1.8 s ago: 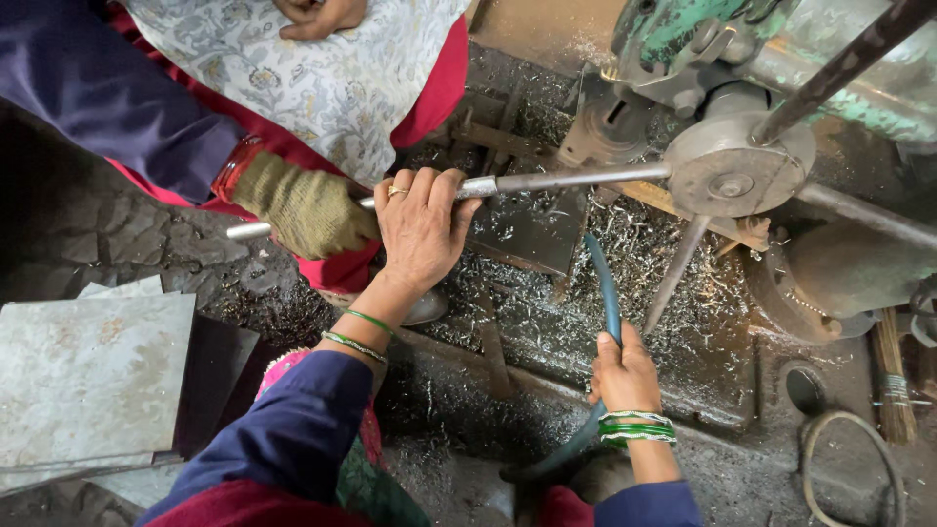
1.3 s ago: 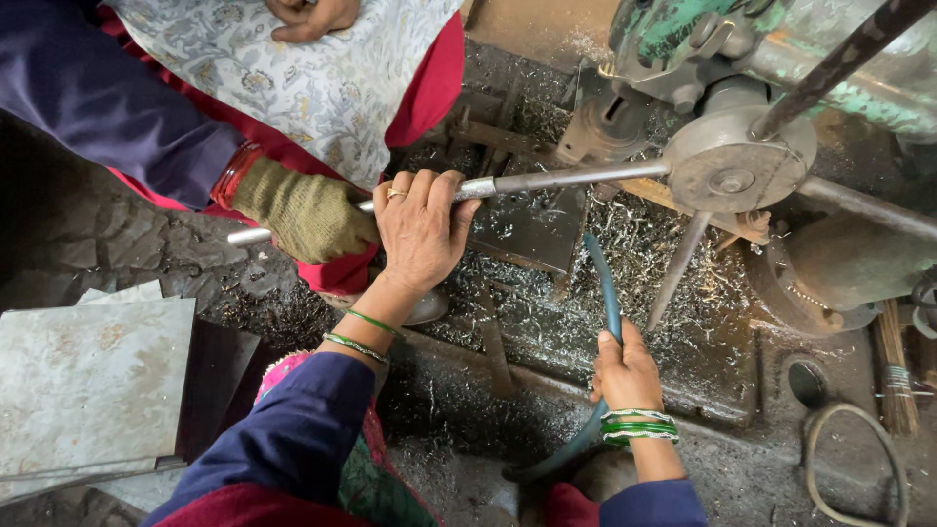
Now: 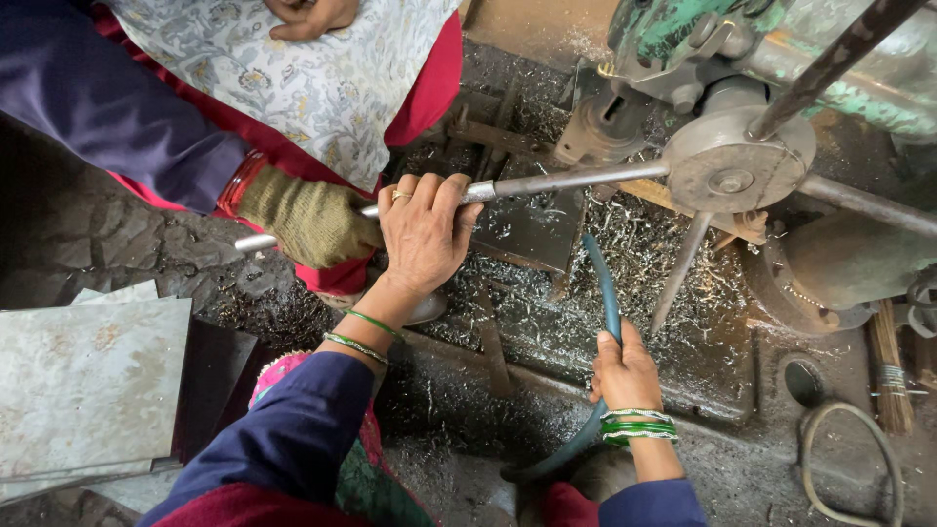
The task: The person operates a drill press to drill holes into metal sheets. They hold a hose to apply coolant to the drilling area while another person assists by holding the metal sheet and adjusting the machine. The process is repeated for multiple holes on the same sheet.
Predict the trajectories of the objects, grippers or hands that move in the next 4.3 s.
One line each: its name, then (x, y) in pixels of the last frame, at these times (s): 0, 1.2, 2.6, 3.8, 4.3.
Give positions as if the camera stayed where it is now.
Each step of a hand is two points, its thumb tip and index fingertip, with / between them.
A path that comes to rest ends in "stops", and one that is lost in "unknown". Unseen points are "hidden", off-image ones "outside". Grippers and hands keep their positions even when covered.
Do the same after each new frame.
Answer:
steel drill press feed lever: (512, 187) (512, 192) (510, 197) (521, 222) (526, 136)
blue coolant hose: (613, 328) (611, 326) (609, 326) (610, 326) (582, 338)
left hand: (478, 205)/(464, 177) (484, 210)/(469, 184) (491, 214)/(481, 189) (504, 241)/(494, 228) (497, 148)/(486, 121)
right hand: (601, 335)/(606, 316) (599, 335)/(604, 314) (596, 334)/(599, 318) (598, 335)/(603, 314) (574, 345)/(575, 337)

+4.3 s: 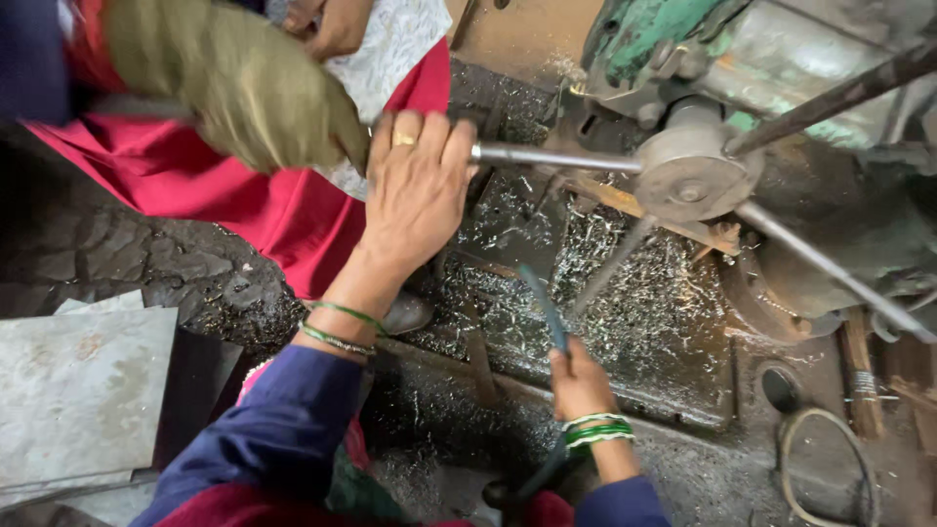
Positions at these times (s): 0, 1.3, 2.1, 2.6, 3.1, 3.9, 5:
steel drill press feed lever: (501, 154) (568, 19) (621, 75) (639, 80) (660, 92) (613, 124) (626, 121)
blue coolant hose: (561, 346) (590, 350) (619, 354) (612, 350) (613, 342) (612, 348) (624, 352)
left hand: (474, 165)/(464, 139) outside (578, 32)/(577, 9) (606, 36)/(602, 18) (614, 38)/(599, 12) (561, 106)/(546, 77) (569, 98)/(566, 77)
right hand: (552, 353)/(554, 345) (585, 350)/(583, 348) (609, 352)/(600, 355) (601, 345)/(595, 347) (603, 341)/(598, 343) (601, 349)/(596, 352) (613, 349)/(609, 351)

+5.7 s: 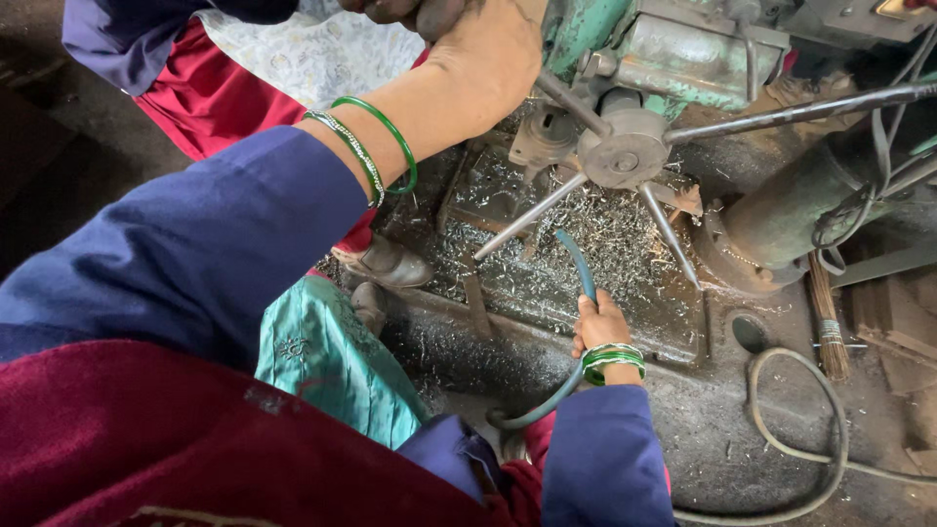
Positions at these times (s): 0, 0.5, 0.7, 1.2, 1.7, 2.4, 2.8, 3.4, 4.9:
steel drill press feed lever: (548, 83) (545, 82) (540, 85) (530, 91) (462, 158) (451, 173) (456, 171) (492, 97) (446, 185)
left hand: (497, 65)/(507, 35) (491, 66)/(497, 44) (492, 73)/(492, 55) (479, 83)/(477, 72) (434, 165)/(427, 158) (423, 165)/(421, 165) (429, 183)/(423, 178) (451, 69)/(451, 66) (426, 208)/(407, 201)
right hand: (581, 297)/(578, 302) (582, 296)/(578, 298) (583, 292)/(579, 291) (580, 293)/(579, 286) (586, 298)/(583, 300) (597, 308)/(594, 300) (601, 295)/(593, 292) (597, 284)/(588, 280) (601, 286)/(588, 282)

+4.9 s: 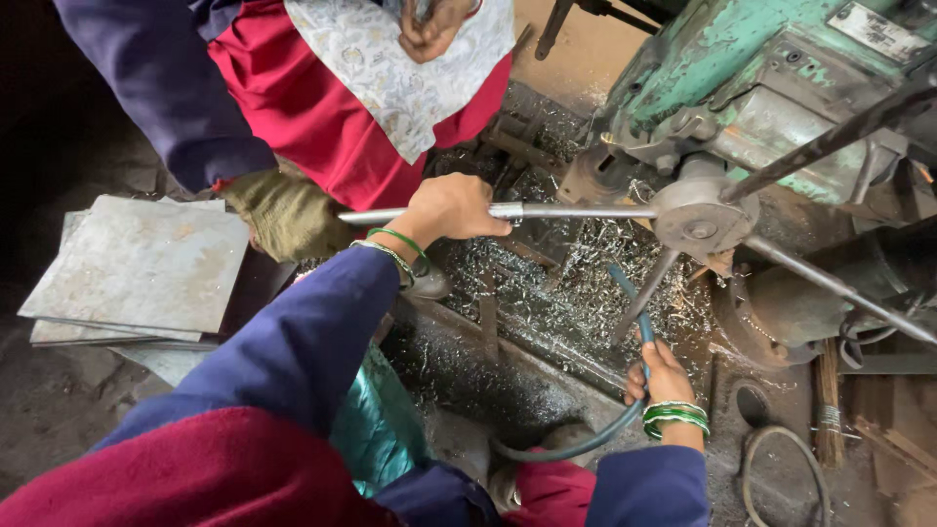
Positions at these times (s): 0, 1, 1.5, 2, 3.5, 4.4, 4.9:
blue coolant hose: (649, 343) (569, 326) (580, 328) (584, 330) stops
right hand: (647, 344)/(632, 335) (557, 325)/(555, 327) (567, 331)/(565, 333) stops

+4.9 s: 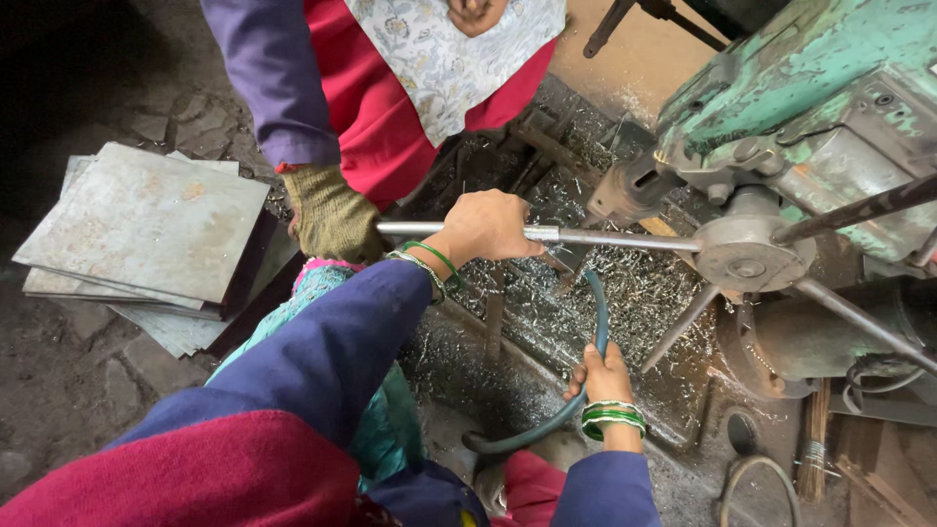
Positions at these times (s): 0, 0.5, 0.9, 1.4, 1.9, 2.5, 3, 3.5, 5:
steel drill press feed lever: (568, 236) (569, 237) (569, 236) (567, 240) (568, 243) (565, 244) (569, 254) (567, 259) (560, 265)
left hand: (538, 253)/(512, 232) (536, 253)/(514, 235) (538, 251)/(512, 232) (540, 257)/(512, 234) (545, 257)/(516, 237) (539, 251)/(513, 228) (531, 259)/(512, 235) (529, 265)/(515, 240) (528, 270)/(517, 242)

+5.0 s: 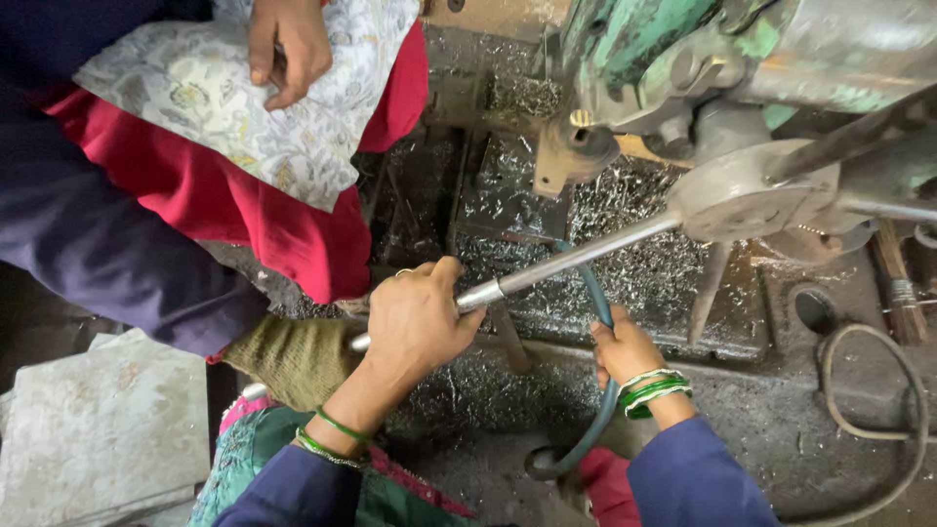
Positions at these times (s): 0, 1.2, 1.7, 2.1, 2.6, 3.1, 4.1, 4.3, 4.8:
steel drill press feed lever: (512, 283) (512, 286) (512, 287) (513, 289) (515, 291) (515, 291) (535, 276) (536, 277) (542, 282)
left hand: (479, 307)/(451, 281) (483, 308)/(454, 286) (484, 308)/(454, 289) (483, 308)/(455, 299) (482, 314)/(461, 304) (490, 322)/(460, 313) (489, 313)/(474, 298) stops

